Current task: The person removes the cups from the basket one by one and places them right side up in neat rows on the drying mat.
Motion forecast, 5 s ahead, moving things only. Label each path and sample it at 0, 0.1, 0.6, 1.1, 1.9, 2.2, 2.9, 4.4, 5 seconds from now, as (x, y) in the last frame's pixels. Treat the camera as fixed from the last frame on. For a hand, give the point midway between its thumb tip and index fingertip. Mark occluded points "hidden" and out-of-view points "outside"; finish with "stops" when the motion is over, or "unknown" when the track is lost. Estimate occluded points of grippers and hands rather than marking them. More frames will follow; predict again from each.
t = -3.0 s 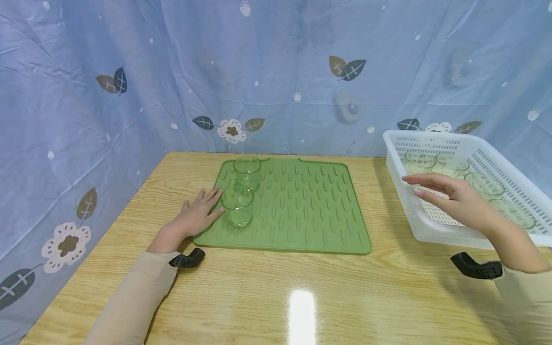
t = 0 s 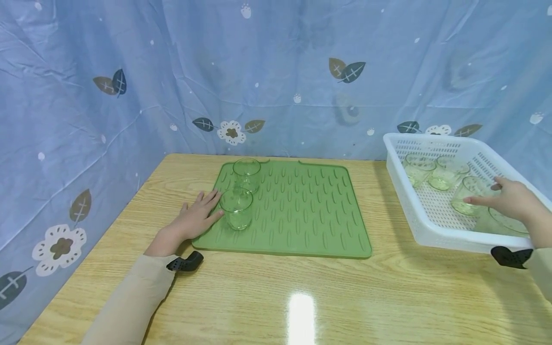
green-tinted glass cup: (474, 196) (474, 197) (471, 191) (471, 187) (470, 181) (473, 179) (477, 179) (431, 164) (393, 162)
right hand: (488, 185) (487, 185) (486, 182) (485, 177) (477, 169) (476, 166) (469, 167) (429, 156) (388, 152)

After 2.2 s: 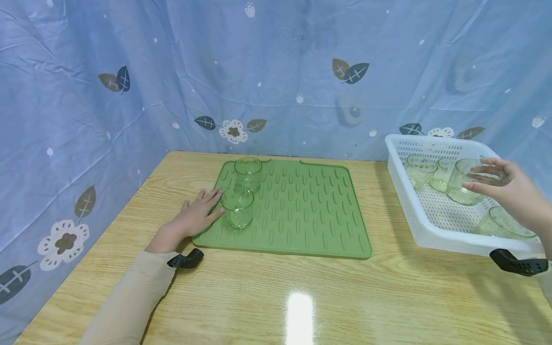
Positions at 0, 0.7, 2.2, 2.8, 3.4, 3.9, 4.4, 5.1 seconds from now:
green-tinted glass cup: (474, 182) (477, 183) (430, 168) (393, 165) (354, 166) (329, 168) (314, 166) (296, 171)
right hand: (477, 168) (470, 170) (430, 158) (389, 154) (349, 156) (326, 158) (311, 157) (293, 160)

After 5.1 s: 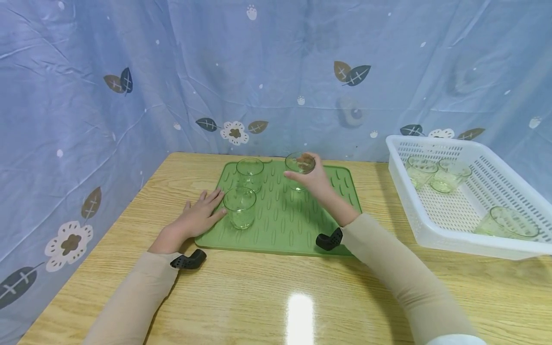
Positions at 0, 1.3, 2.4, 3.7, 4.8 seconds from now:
right hand: (295, 161) (288, 169) (296, 169) (334, 184) (425, 187)

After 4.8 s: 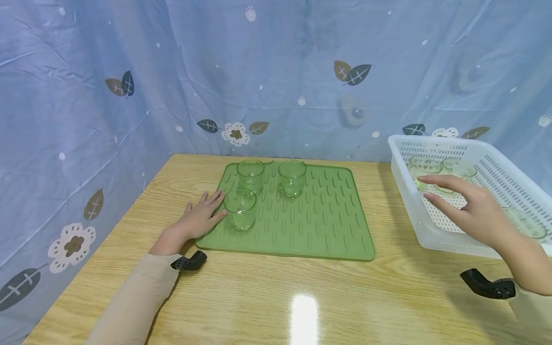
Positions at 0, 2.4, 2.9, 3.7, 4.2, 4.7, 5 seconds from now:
green-tinted glass cup: (520, 223) hidden hidden (494, 202) (493, 191) (489, 186) (479, 184)

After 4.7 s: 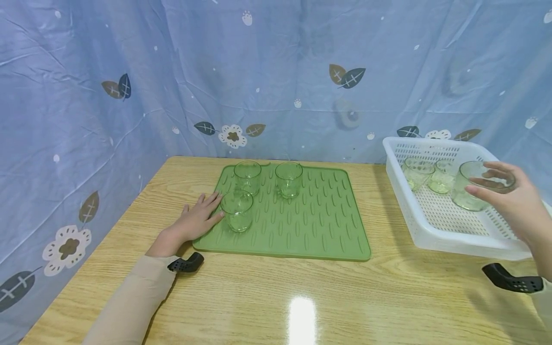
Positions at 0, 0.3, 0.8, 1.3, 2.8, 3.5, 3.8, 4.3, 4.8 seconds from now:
green-tinted glass cup: (480, 186) (470, 184) (455, 182) (429, 183) (339, 193) (301, 203) (291, 206) (282, 210) (279, 212)
right hand: (476, 175) (464, 171) (451, 174) (426, 176) (332, 189) (294, 199) (284, 201) (276, 205) (273, 208)

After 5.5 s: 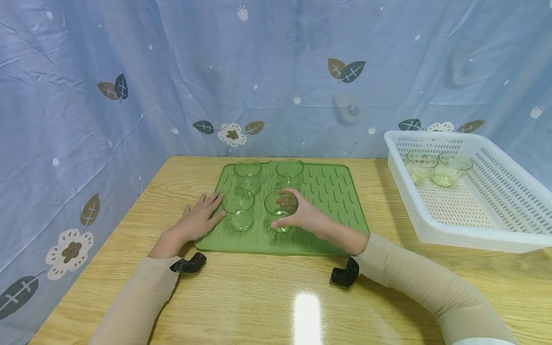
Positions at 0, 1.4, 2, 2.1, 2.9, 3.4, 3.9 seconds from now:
right hand: (277, 207) (303, 205) (339, 186) (348, 179) (423, 124) (448, 121) (465, 134)

